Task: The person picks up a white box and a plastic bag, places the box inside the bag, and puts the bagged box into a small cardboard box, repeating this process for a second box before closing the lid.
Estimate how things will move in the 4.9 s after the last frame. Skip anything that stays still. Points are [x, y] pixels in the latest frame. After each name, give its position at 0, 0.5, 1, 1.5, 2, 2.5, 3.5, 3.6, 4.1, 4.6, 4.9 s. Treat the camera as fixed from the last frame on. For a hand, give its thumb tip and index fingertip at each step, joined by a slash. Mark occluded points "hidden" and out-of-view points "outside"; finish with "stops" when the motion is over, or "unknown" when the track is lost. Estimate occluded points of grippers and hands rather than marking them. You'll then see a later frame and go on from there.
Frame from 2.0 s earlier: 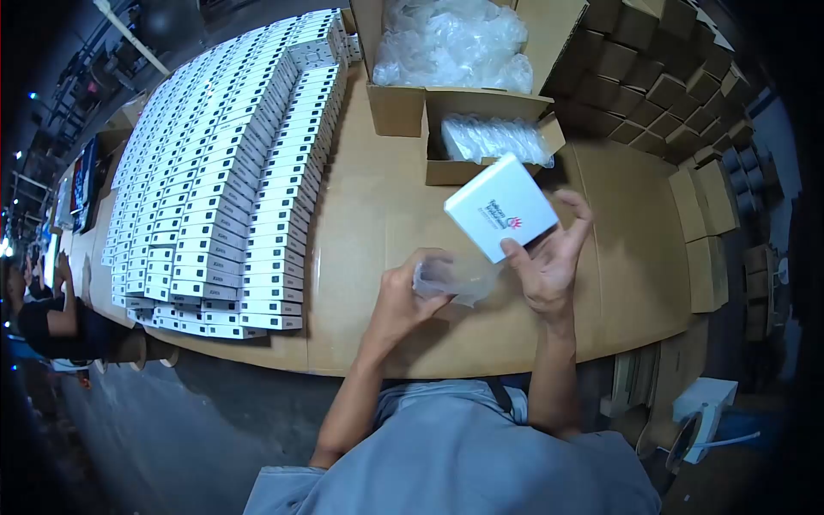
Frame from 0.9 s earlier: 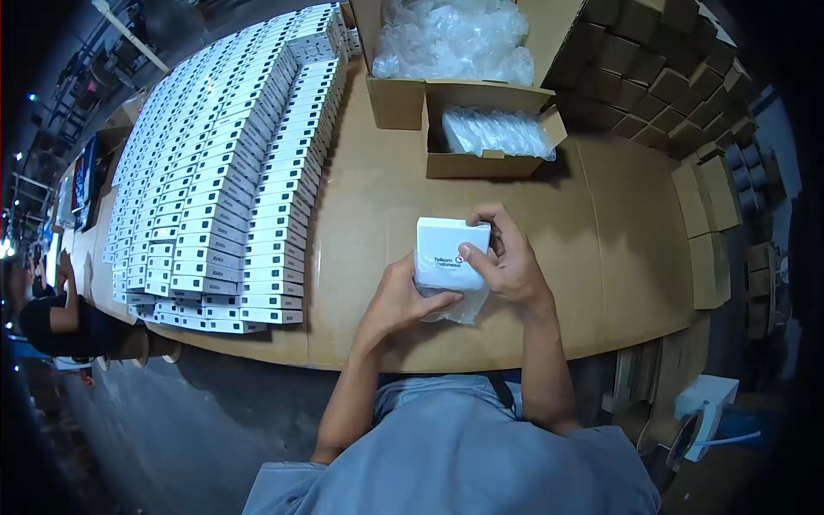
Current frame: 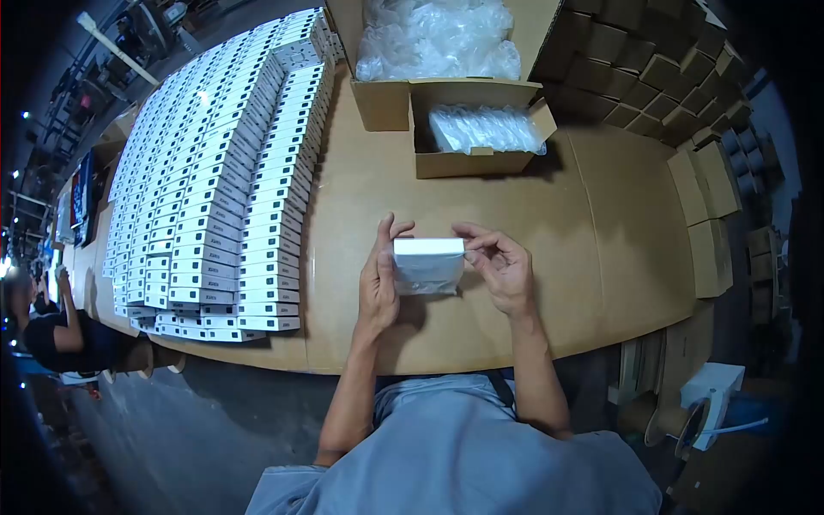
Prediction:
white box with red logo: [429, 260] [429, 260] [436, 261] [436, 251] [443, 263] [439, 259] [434, 125] stops
clear plastic bag: [429, 272] [430, 260] [436, 261] [436, 250] [434, 261] [435, 261] [434, 125] stops
white box with red logo: hidden hidden hidden hidden hidden hidden hidden hidden hidden [291, 91] [464, 209]
left hand: [384, 249]/[390, 216] [375, 248]/[397, 216] [422, 259]/[426, 246] [401, 244]/[412, 244] [392, 244]/[405, 224] [424, 260]/[425, 247] [268, 40]/[269, 36] [274, 43]/[275, 36] [285, 46]/[289, 41] [289, 121]/[277, 98] [461, 259]/[459, 228]
right hand: [466, 255]/[467, 246] [455, 266]/[458, 239] [450, 269]/[452, 251] [458, 270]/[455, 253] [452, 277]/[451, 254] [460, 269]/[457, 251] [443, 143]/[445, 134] [443, 146]/[443, 138] [441, 189]/[445, 143] [416, 205]/[422, 158] [469, 217]/[458, 203]

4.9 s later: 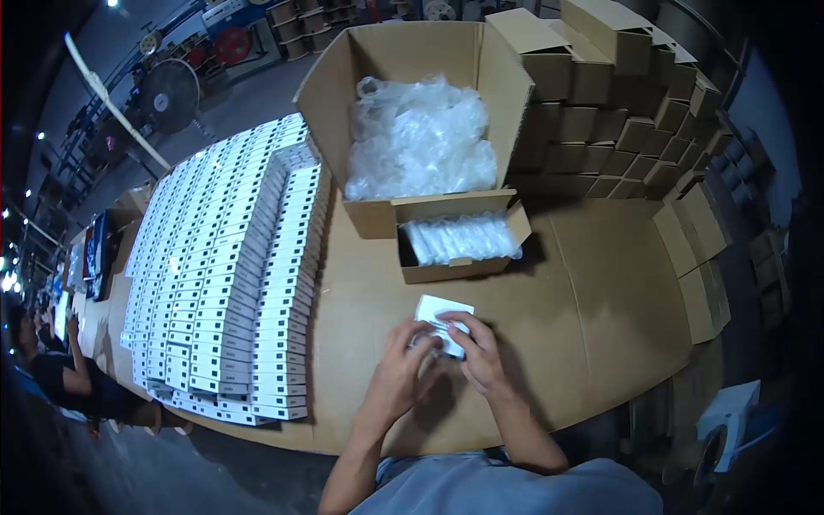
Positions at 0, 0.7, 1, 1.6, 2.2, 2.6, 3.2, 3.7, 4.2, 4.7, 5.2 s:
white box with red logo: [443, 323] [532, 286] [535, 279] [454, 332] [453, 337] [464, 328] [452, 350] [445, 352] [452, 354] [455, 349] [485, 322]
clear plastic bag: hidden hidden [429, 93] [418, 359] [420, 355] [436, 361] [424, 343] [429, 358] [423, 359] [412, 345] [418, 358]
left hand: [440, 367]/[436, 344] [479, 116]/[468, 109] [442, 90]/[439, 94] [392, 329]/[395, 337] [425, 367]/[423, 356] [421, 368]/[408, 381] [381, 353]/[385, 367] [425, 344]/[413, 343] [417, 320]/[413, 309] [375, 326]/[362, 307] [425, 376]/[414, 350]
right hand: [449, 328]/[438, 315] [531, 309]/[527, 286] [530, 306]/[527, 282] [437, 363]/[445, 351] [446, 354]/[444, 351] [463, 340]/[454, 347] [438, 358]/[440, 357] [439, 371]/[446, 364] [445, 359]/[442, 360] [447, 360]/[444, 358] [500, 325]/[507, 294]

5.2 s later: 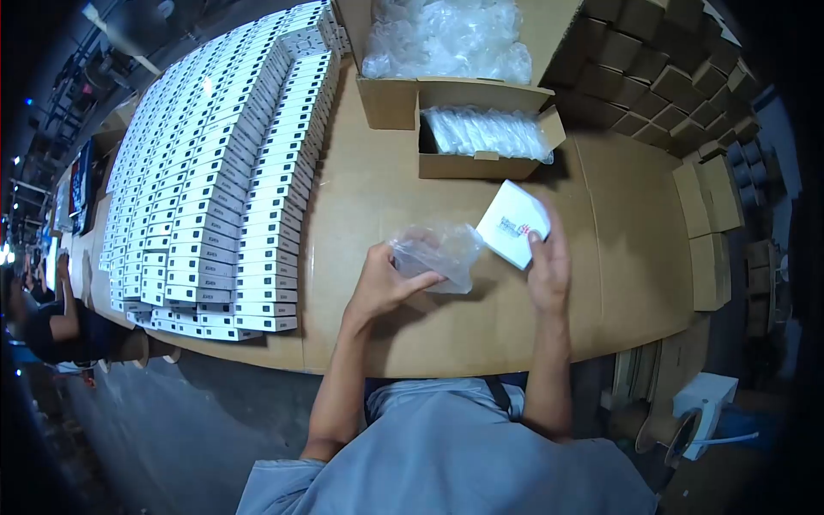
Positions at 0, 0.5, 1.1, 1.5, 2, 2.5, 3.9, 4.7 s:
white box with red logo: [514, 224] [483, 230] [457, 242] [444, 237] [445, 255] [445, 255] [448, 271] [434, 117]
clear plastic bag: [435, 257] [446, 273] [447, 279] [441, 270] [445, 252] [443, 252] [444, 272] [434, 117]
left hand: [442, 280]/[431, 248] [451, 285]/[446, 248] [431, 254]/[441, 248] [405, 239]/[429, 237] [403, 239]/[420, 216] [428, 254]/[433, 233] [441, 281]/[442, 261] [366, 237]/[356, 210]
right hand: [531, 229]/[540, 197] [504, 229]/[523, 205] [478, 232]/[481, 211] [478, 250]/[479, 239] [492, 252]/[492, 245] [464, 266]/[468, 246] [473, 276]/[468, 252] [440, 137]/[451, 121]

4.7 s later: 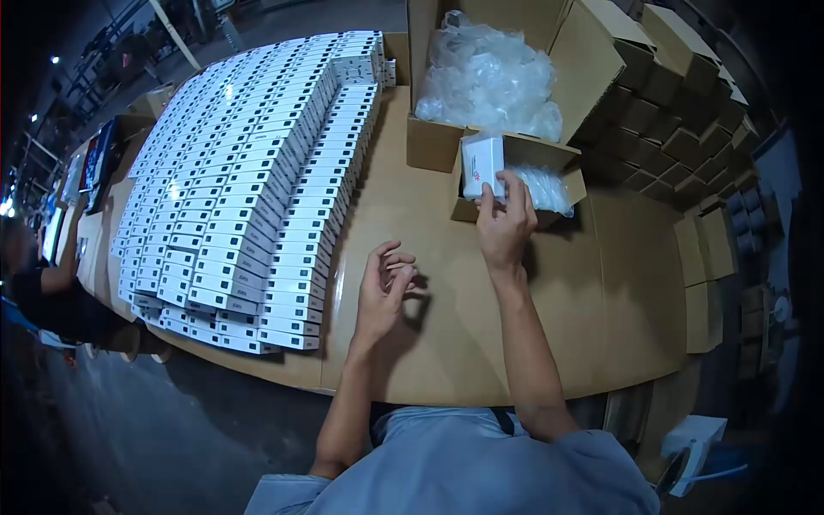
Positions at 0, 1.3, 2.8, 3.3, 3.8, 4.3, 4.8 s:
white box with red logo: hidden hidden [568, 257] [602, 146] [529, 44] [579, 22] [556, 18]
clear plastic bag: hidden hidden hidden [509, 72] [492, 41] [518, 32] [514, 19]
left hand: [408, 269]/[398, 243] [347, 66]/[349, 53] [546, 132]/[538, 118] [500, 74]/[489, 74] [475, 37]/[472, 42] [459, 42]/[467, 32] [514, 37]/[515, 18]
right hand: [486, 186]/[498, 173] [486, 209]/[474, 196] [566, 274]/[559, 266] [594, 169]/[593, 154] [521, 54]/[518, 52] [561, 30]/[565, 28] [539, 22]/[540, 22]

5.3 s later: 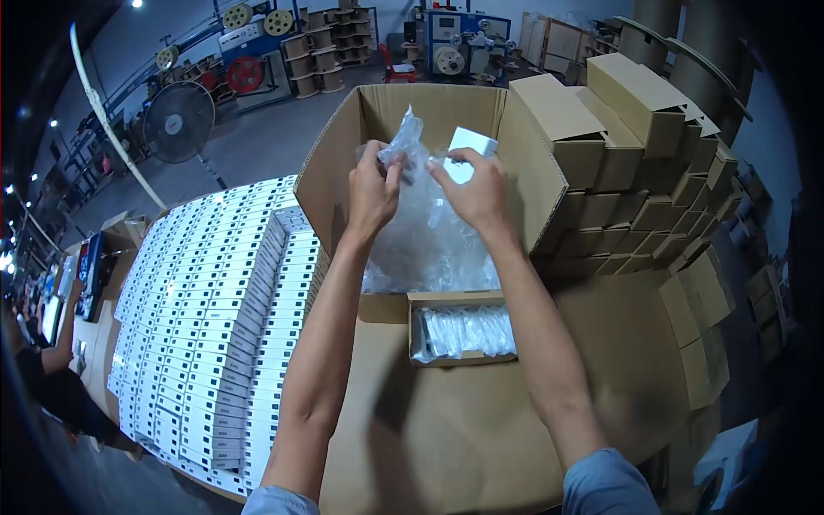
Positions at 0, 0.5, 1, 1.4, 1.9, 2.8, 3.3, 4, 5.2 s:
white box with red logo: [469, 156] [442, 176] [456, 423] [458, 445] [448, 450] [446, 462] [449, 461] [431, 466] [419, 430]
clear plastic bag: [412, 152] [384, 199] [417, 445] [407, 460] [414, 460] [410, 468] [406, 458] [420, 474] [421, 468]
left hand: [400, 157]/[390, 160] [357, 201]/[359, 189] [344, 426]/[338, 418] [381, 458]/[382, 454] [393, 462]/[378, 449] [407, 458]/[400, 437] [403, 467]/[395, 446] [418, 473]/[411, 460] [419, 466]/[413, 448]
right hand: [436, 167]/[451, 159] [425, 193]/[428, 190] [468, 418]/[454, 427] [458, 451]/[448, 438] [437, 462]/[436, 463] [439, 470]/[438, 472] [442, 468]/[437, 469] [441, 469]/[441, 435] [435, 413]/[447, 401]

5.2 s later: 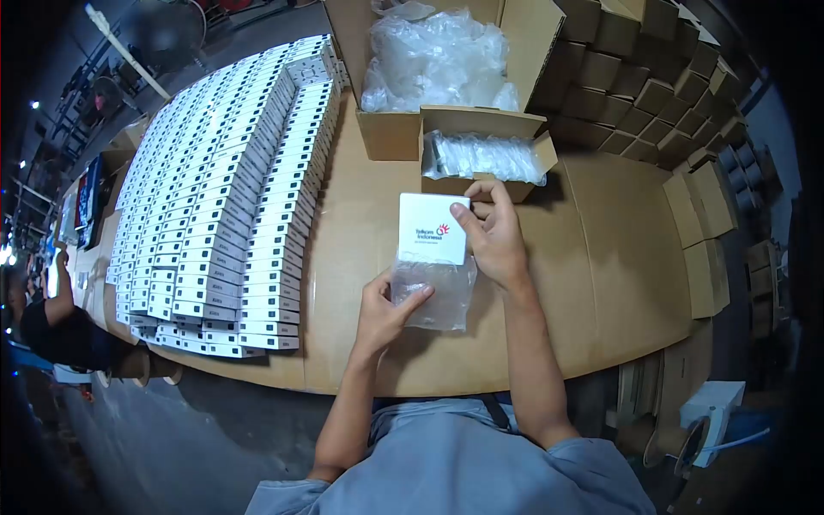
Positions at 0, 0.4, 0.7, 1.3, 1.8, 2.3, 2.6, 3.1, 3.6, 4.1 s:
white box with red logo: [433, 230] [435, 210] [440, 231] [425, 257] [431, 275] [435, 277] [436, 283] [440, 284] [442, 288] [460, 156]
clear plastic bag: [433, 294] [433, 293] [426, 289] [422, 293] [434, 274] [436, 275] [436, 279] [441, 280] [438, 289] [458, 153]
left hand: [431, 288]/[424, 270] [427, 290]/[422, 280] [421, 284]/[416, 275] [399, 270]/[408, 267] [390, 263]/[403, 237] [412, 272]/[414, 245] [409, 267]/[423, 267] [405, 263]/[425, 263] [439, 299]/[439, 280] [412, 218]/[417, 181]
right hand: [450, 207]/[463, 197] [464, 204]/[480, 197] [469, 218]/[486, 211] [449, 244]/[457, 224] [474, 262]/[474, 256] [452, 281]/[453, 265] [451, 279]/[448, 275] [449, 299]/[444, 272] [459, 296]/[454, 269] [473, 176]/[487, 164]

